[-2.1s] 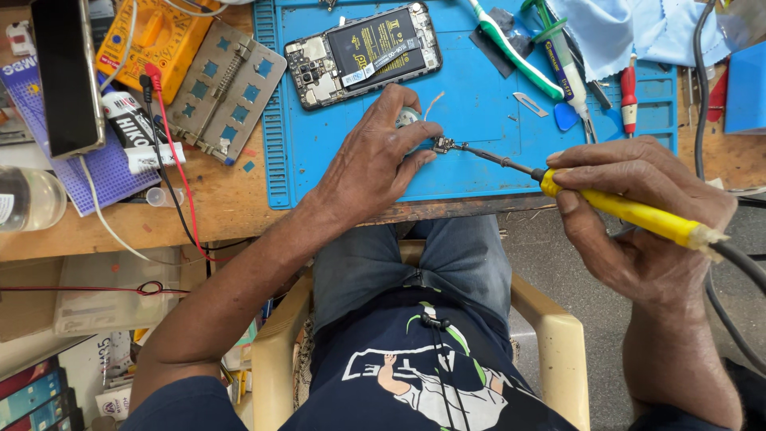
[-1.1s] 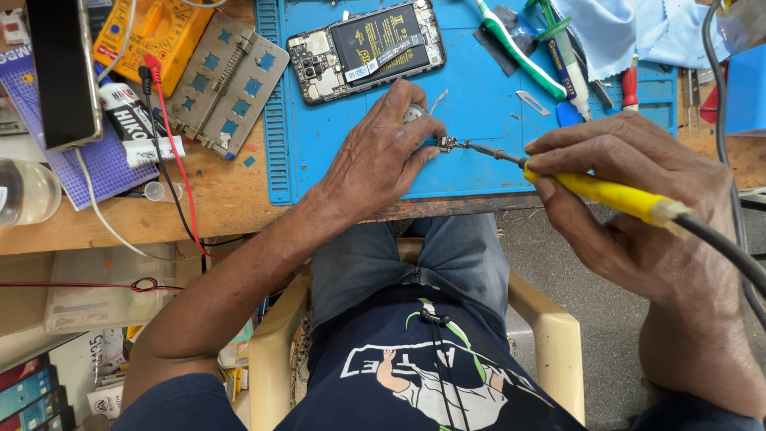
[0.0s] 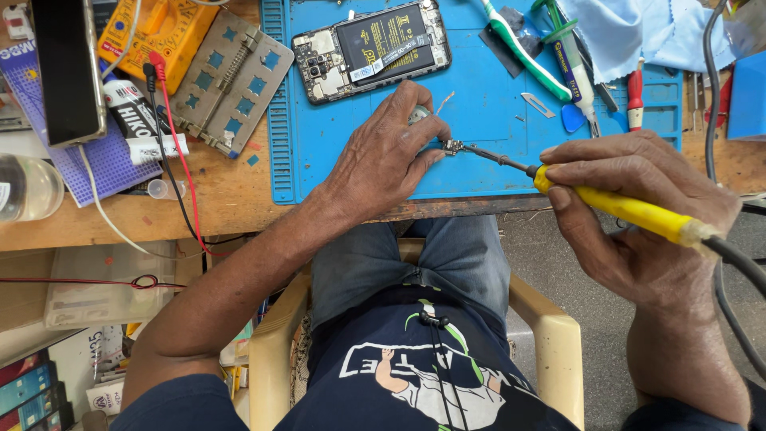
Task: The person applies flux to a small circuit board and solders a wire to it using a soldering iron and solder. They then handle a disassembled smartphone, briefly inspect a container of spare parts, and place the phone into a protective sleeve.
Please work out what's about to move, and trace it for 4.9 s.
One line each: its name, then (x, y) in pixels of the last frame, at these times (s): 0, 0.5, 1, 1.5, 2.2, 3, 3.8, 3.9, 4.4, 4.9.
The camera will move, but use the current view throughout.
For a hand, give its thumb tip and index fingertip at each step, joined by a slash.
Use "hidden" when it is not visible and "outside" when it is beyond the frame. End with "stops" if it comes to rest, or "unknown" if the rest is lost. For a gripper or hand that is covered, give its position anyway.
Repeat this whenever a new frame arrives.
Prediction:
yellow-handled soldering iron: (583, 194) (584, 193) (602, 165) (601, 167) (604, 180) (615, 160) (669, 182) (670, 186) (660, 214) (622, 234)
small circuit board: (455, 147) (455, 147) (454, 149) (454, 149) (454, 150) (454, 150) (450, 149) (433, 151) (440, 164) (440, 164)
blue spool of copper solder wick: (420, 116) (421, 116) (420, 117) (420, 117) (420, 117) (420, 117) (410, 114) (410, 119) (396, 175) (412, 201)
left hand: (444, 160)/(439, 139) (445, 159)/(440, 142) (443, 160)/(440, 141) (443, 158)/(440, 141) (442, 159)/(442, 140) (442, 160)/(441, 141) (433, 151)/(434, 137) (428, 152)/(430, 144) (419, 192)/(415, 147) (434, 225)/(429, 174)
right hand: (549, 183)/(560, 173) (550, 179)/(561, 169) (572, 164)/(579, 149) (575, 167)/(578, 152) (573, 174)/(582, 161) (594, 164)/(591, 149) (655, 178)/(674, 170) (656, 182)/(675, 174) (652, 213)/(663, 208) (600, 226)/(620, 217)

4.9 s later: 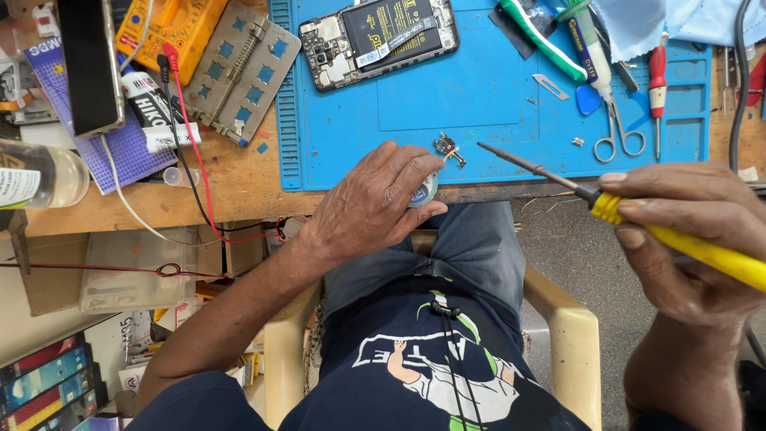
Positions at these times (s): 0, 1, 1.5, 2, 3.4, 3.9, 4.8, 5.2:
yellow-handled soldering iron: (640, 221) (597, 201) (593, 200) (579, 197) (622, 208) (607, 218) (592, 214) (592, 215)
left hand: (444, 214)/(438, 162) (444, 224)/(438, 169) (444, 225)/(438, 171) (444, 224)/(439, 170) (435, 225)/(434, 178) (440, 221)/(436, 170) stops
right hand: (617, 213)/(638, 203) (565, 189)/(575, 177) (564, 190)/(573, 175) (548, 189)/(562, 173) (603, 191)/(617, 182) (581, 200)/(596, 191) (562, 200)/(575, 189) (561, 201)/(575, 188)

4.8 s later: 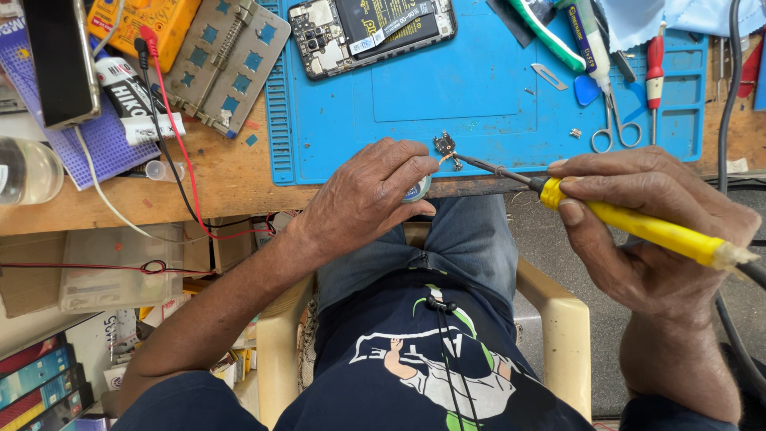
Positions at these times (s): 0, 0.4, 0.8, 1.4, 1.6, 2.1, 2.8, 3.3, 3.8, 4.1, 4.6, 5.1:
yellow-handled soldering iron: (591, 206) (591, 208) (573, 224) (570, 225) (579, 214) (615, 174) (627, 83) (621, 90) (618, 96) (618, 98) (674, 109) (645, 144)
blue spool of copper solder wick: (415, 187) (415, 187) (415, 187) (414, 187) (415, 187) (412, 183) (412, 177) (411, 177) (410, 177) (409, 177) (404, 173) (415, 174)
left hand: (432, 218)/(436, 166) (429, 219)/(435, 166) (427, 218)/(435, 170) (428, 217)/(434, 170) (427, 218)/(434, 169) (427, 213)/(432, 166) (428, 211)/(433, 162) (430, 210)/(431, 162) (429, 207)/(430, 165) (427, 205)/(427, 168) (430, 192)/(424, 158) (441, 204)/(435, 158)
right hand: (561, 192)/(575, 181) (560, 193)/(574, 180) (538, 210)/(549, 197) (534, 210)/(545, 200) (544, 201)/(558, 188) (595, 175)/(598, 159) (618, 92)/(643, 54) (607, 96)/(644, 57) (602, 103)/(649, 63) (600, 102)/(652, 62) (667, 114)/(708, 78) (633, 141)/(690, 115)

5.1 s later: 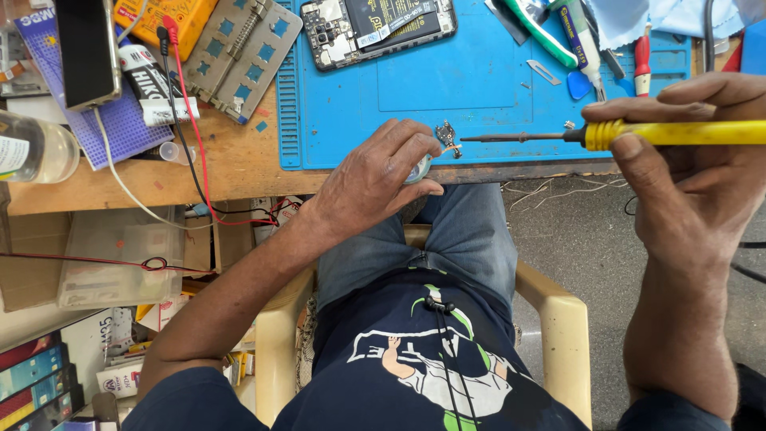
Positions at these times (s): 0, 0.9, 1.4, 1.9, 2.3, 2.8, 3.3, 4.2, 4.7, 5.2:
yellow-handled soldering iron: (634, 134) (607, 130) (605, 116) (650, 114) (608, 141) (595, 141) (594, 143) (566, 128) (614, 120) (599, 140)
blue spool of copper solder wick: (416, 168) (405, 172) (396, 126) (418, 118) (410, 124) stops
left hand: (441, 197)/(435, 152) (430, 199)/(424, 158) (424, 135)/(418, 110) (440, 145)/(435, 111) (437, 156)/(427, 119) stops
right hand: (623, 132)/(675, 106) (587, 127)/(635, 98) (585, 115)/(629, 87) (630, 109)/(677, 85) (598, 138)/(645, 109) (584, 140)/(633, 102) (580, 140)/(629, 113) (537, 131)/(575, 87) (587, 120)/(627, 82) (581, 139)/(629, 106)

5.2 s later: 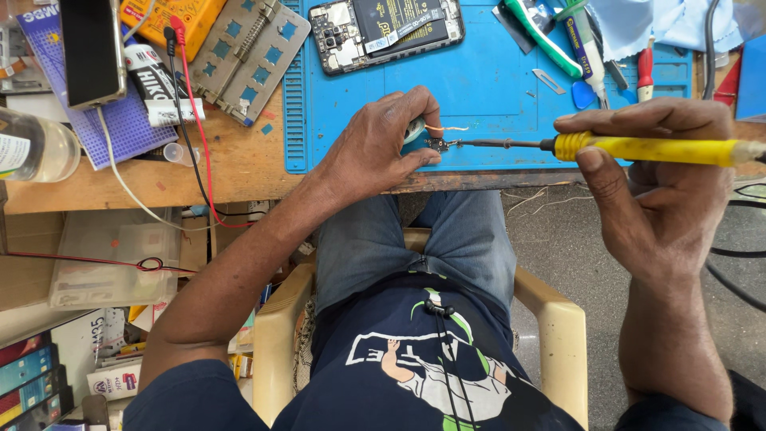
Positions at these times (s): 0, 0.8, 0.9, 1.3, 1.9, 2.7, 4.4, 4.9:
yellow-handled soldering iron: (603, 148) (635, 160) (616, 174) (585, 204) (589, 199) (616, 199) outside hidden
small circuit board: (440, 145) (441, 145) (440, 145) (439, 146) (438, 145) (438, 147) (418, 142) (420, 126)
blue spool of copper solder wick: (413, 131) (413, 132) (412, 132) (412, 132) (411, 132) (410, 135) (384, 134) (390, 123)
left hand: (440, 162)/(429, 128) (440, 163)/(428, 126) (440, 163)/(428, 128) (439, 164)/(427, 129) (440, 164)/(429, 127) (438, 165)/(426, 131) (409, 152)/(399, 129) (419, 135)/(411, 111)
right hand: (586, 147)/(633, 116) (623, 154)/(659, 131) (611, 168)/(651, 152) (575, 200)/(619, 195) (576, 193)/(618, 193) (620, 191)/(660, 189) outside unknown

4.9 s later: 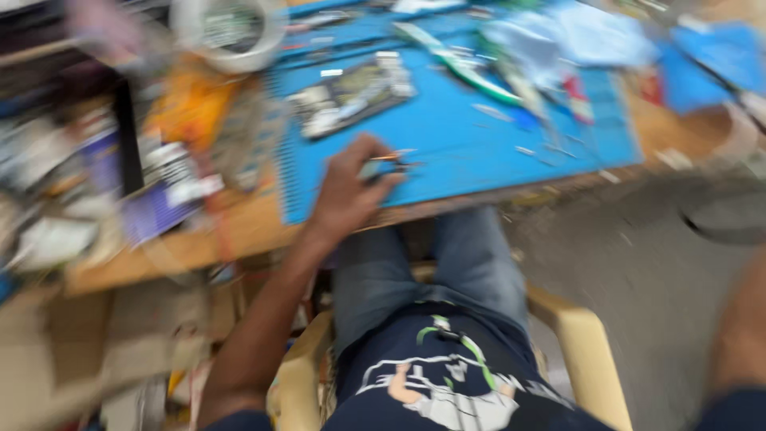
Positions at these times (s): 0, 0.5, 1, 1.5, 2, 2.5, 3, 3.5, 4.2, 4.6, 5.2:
small circuit board: (400, 169) (295, 153) (268, 181) (280, 177) (321, 177) (406, 183) (408, 185) (407, 187) (402, 175) stops
blue spool of copper solder wick: (370, 171) (265, 173) (213, 195) (250, 156) stops
left hand: (400, 176)/(389, 158) (304, 162)/(272, 156) (265, 182)/(225, 173) (272, 172)/(238, 127) (315, 186)/(314, 170) (394, 183)/(396, 172) (396, 195)/(400, 176) (396, 195)/(401, 178) (389, 178)/(395, 187) (388, 177)/(394, 182) (341, 162)/(326, 127)

